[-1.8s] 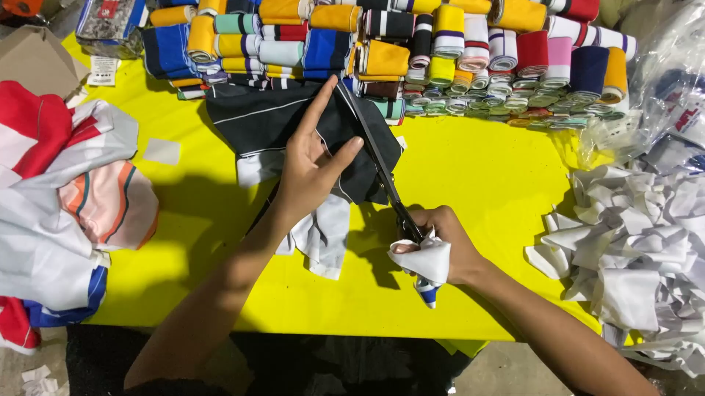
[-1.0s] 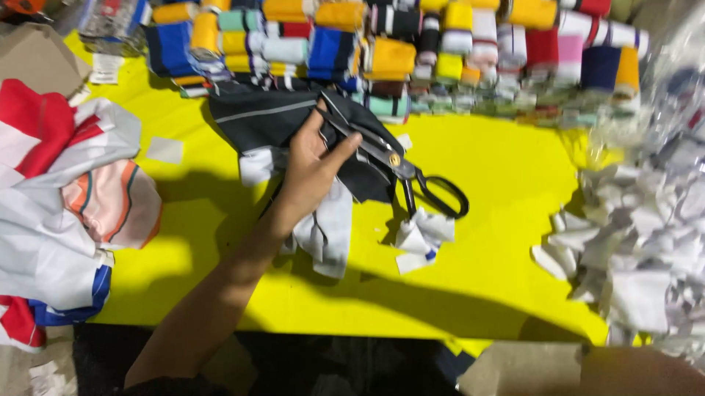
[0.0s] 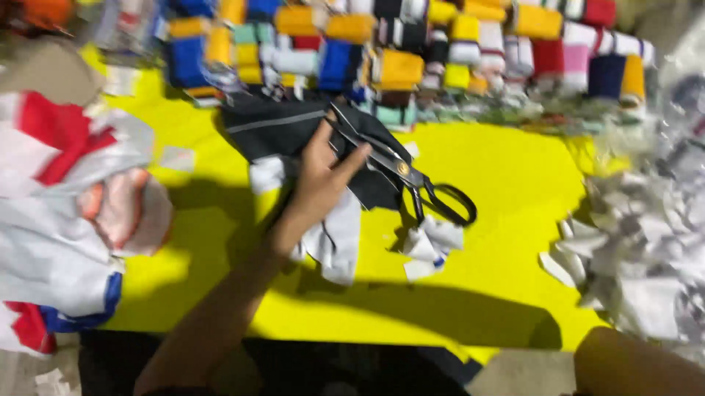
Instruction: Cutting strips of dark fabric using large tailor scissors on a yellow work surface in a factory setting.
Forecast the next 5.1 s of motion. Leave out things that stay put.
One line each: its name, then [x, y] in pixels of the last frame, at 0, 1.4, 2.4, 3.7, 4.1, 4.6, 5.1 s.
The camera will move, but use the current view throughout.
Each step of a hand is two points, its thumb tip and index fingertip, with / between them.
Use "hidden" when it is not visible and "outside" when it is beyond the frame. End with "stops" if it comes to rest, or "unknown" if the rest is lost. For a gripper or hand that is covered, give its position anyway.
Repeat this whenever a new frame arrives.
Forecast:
large tailor scissors with cloth-wrapped handle: [412, 176] [432, 200] [425, 199] [436, 189] [437, 191] [431, 194] [438, 191]
dark fabric with thin white stripes: [297, 130] [293, 126] [303, 122] [329, 118] [338, 119] [302, 117] [295, 119]
left hand: [367, 148]/[349, 105] [352, 140]/[342, 95] [366, 133]/[358, 101] [364, 132]/[332, 90] [373, 133]/[348, 92] [375, 147]/[361, 86] [361, 133]/[337, 100]
right hand: [587, 380]/[538, 381] [455, 261]/[461, 260] [463, 245]/[436, 258] [471, 244]/[453, 247] [476, 243]/[453, 248] [469, 253]/[455, 249] [480, 247]/[457, 243]

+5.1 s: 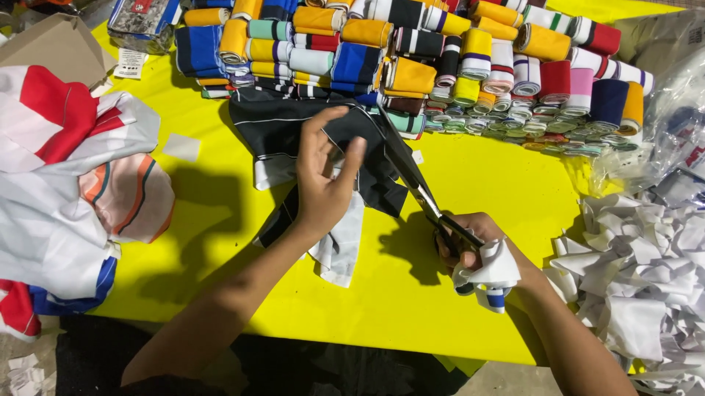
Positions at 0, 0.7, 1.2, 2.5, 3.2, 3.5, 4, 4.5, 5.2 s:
large tailor scissors with cloth-wrapped handle: [428, 206] [410, 205] stops
dark fabric with thin white stripes: [295, 128] [302, 126] [308, 125] [310, 123] stops
left hand: [358, 145]/[337, 112] [377, 157]/[341, 94] [383, 166]/[341, 96] [388, 171]/[337, 97] [390, 174]/[338, 97] [392, 175]/[340, 96] [393, 178]/[343, 96] [365, 154]/[337, 102] [388, 171]/[344, 92]
right hand: [466, 262]/[444, 257] [437, 264]/[421, 259] [419, 260]/[415, 262] [423, 264]/[420, 266] [420, 264]/[419, 266] [416, 256]/[424, 266] [419, 257]/[424, 264] [417, 253]/[425, 265] [422, 266]/[422, 266]

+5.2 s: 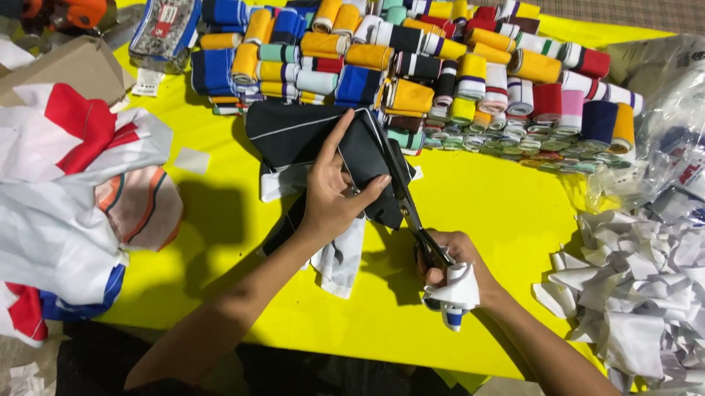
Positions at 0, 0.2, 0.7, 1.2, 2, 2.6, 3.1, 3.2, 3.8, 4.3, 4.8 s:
large tailor scissors with cloth-wrapped handle: [411, 217] [411, 217] [413, 216] [412, 213] [410, 212] [406, 219] [410, 221] [411, 221] [476, 224] [447, 224] [408, 232]
dark fabric with thin white stripes: [317, 134] [317, 135] [319, 137] [321, 138] [324, 135] [321, 137] [328, 138] [331, 142] [397, 128] [375, 133] [360, 162]
left hand: [388, 182]/[348, 109] [389, 184]/[348, 112] [393, 190]/[354, 113] [395, 191]/[355, 115] [391, 193]/[351, 122] [346, 146]/[330, 118] [345, 149]/[333, 112] [346, 149]/[336, 112] [352, 148]/[339, 142] [326, 173]/[328, 141] [341, 157]/[354, 175]
right hand: [422, 275]/[422, 276] [422, 274]/[422, 276] [420, 262]/[428, 276] [433, 271]/[423, 273] [423, 256]/[427, 273] [420, 267]/[427, 281] [424, 273]/[431, 281] [425, 273]/[432, 282] [482, 292]/[465, 282] [457, 292]/[449, 283] [417, 287]/[430, 284]

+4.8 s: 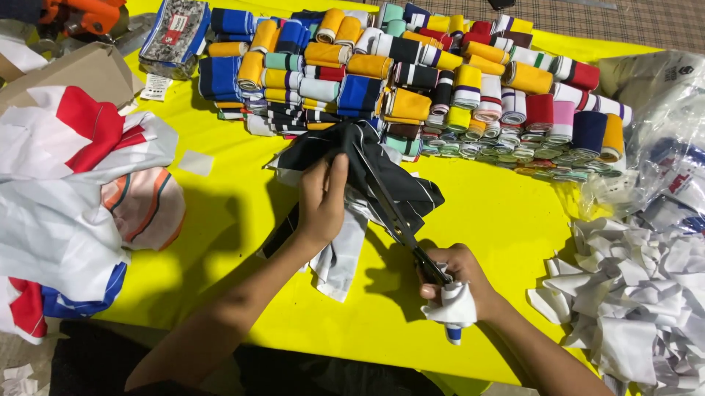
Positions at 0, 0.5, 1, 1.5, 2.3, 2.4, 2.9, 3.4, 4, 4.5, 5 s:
large tailor scissors with cloth-wrapped handle: [407, 236] [407, 231] [412, 231] [407, 229] [408, 228] [409, 227] [408, 227] [403, 225] [389, 208] [389, 222] [392, 225]
left hand: [344, 162]/[355, 179] [355, 160]/[337, 130] [365, 175]/[353, 132] [373, 183]/[348, 131] [379, 188]/[350, 134] [380, 188]/[351, 136] [384, 190]/[357, 136] [368, 168]/[341, 121] [363, 159]/[351, 119] [357, 159]/[344, 130] [360, 165]/[359, 147]
right hand: [415, 290]/[428, 288] [416, 277]/[426, 287] [434, 290]/[424, 289] [423, 292]/[417, 289] [412, 277]/[419, 285] [412, 278]/[421, 284] [425, 285]/[415, 284] [418, 282]/[415, 281] [380, 267]/[389, 270] [391, 275]/[399, 287] [401, 283]/[397, 283]

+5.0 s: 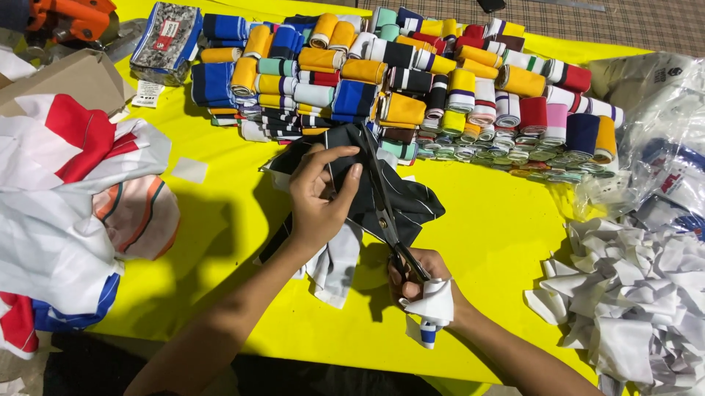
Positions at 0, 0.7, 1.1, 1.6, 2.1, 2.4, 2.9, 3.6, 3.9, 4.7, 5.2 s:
large tailor scissors with cloth-wrapped handle: [389, 229] [390, 228] [391, 227] [392, 228] [392, 229] [392, 227] [391, 230] [408, 228] [395, 232] [400, 229] [401, 227]
dark fabric with thin white stripes: [365, 179] [353, 169] [353, 169] [356, 169] [356, 169] [359, 163] [365, 178] [376, 178] [366, 182] [367, 181] [357, 165]
left hand: [356, 169]/[355, 152] [369, 179]/[345, 139] [370, 180]/[347, 140] [369, 182]/[347, 143] [370, 182]/[348, 145] [356, 175]/[320, 130] [357, 164]/[343, 129] [366, 166]/[350, 130] [364, 169]/[348, 138] [365, 166]/[351, 131] [367, 168]/[345, 125]
right hand: [399, 287]/[395, 287] [402, 288]/[397, 287] [406, 289]/[398, 286] [412, 290]/[398, 286] [399, 282]/[399, 288] [392, 276]/[397, 290] [390, 271]/[401, 289] [410, 268]/[412, 287] [401, 277]/[400, 289] [412, 272]/[408, 288] [420, 280]/[410, 287]

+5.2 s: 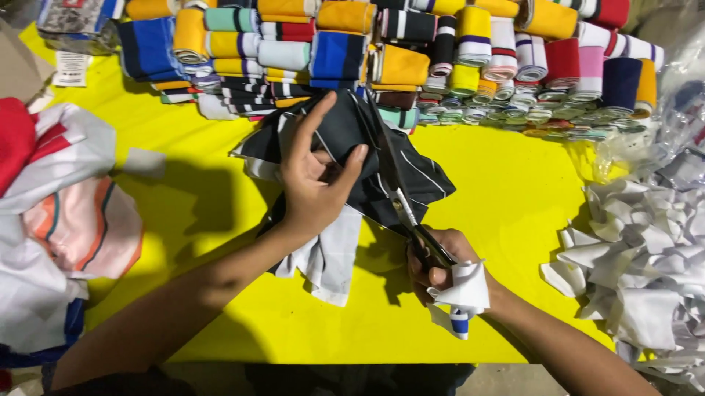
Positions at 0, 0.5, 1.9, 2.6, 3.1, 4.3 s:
left hand: [359, 145]/[327, 94] [358, 151]/[322, 96] [364, 154]/[318, 93] [367, 160]/[320, 95] [367, 157]/[323, 92] [373, 163]/[326, 95]
right hand: [431, 272]/[417, 275] [419, 273]/[417, 272] [412, 258]/[417, 269] [411, 260]/[414, 269] [407, 257]/[414, 268] [414, 263]/[413, 271]

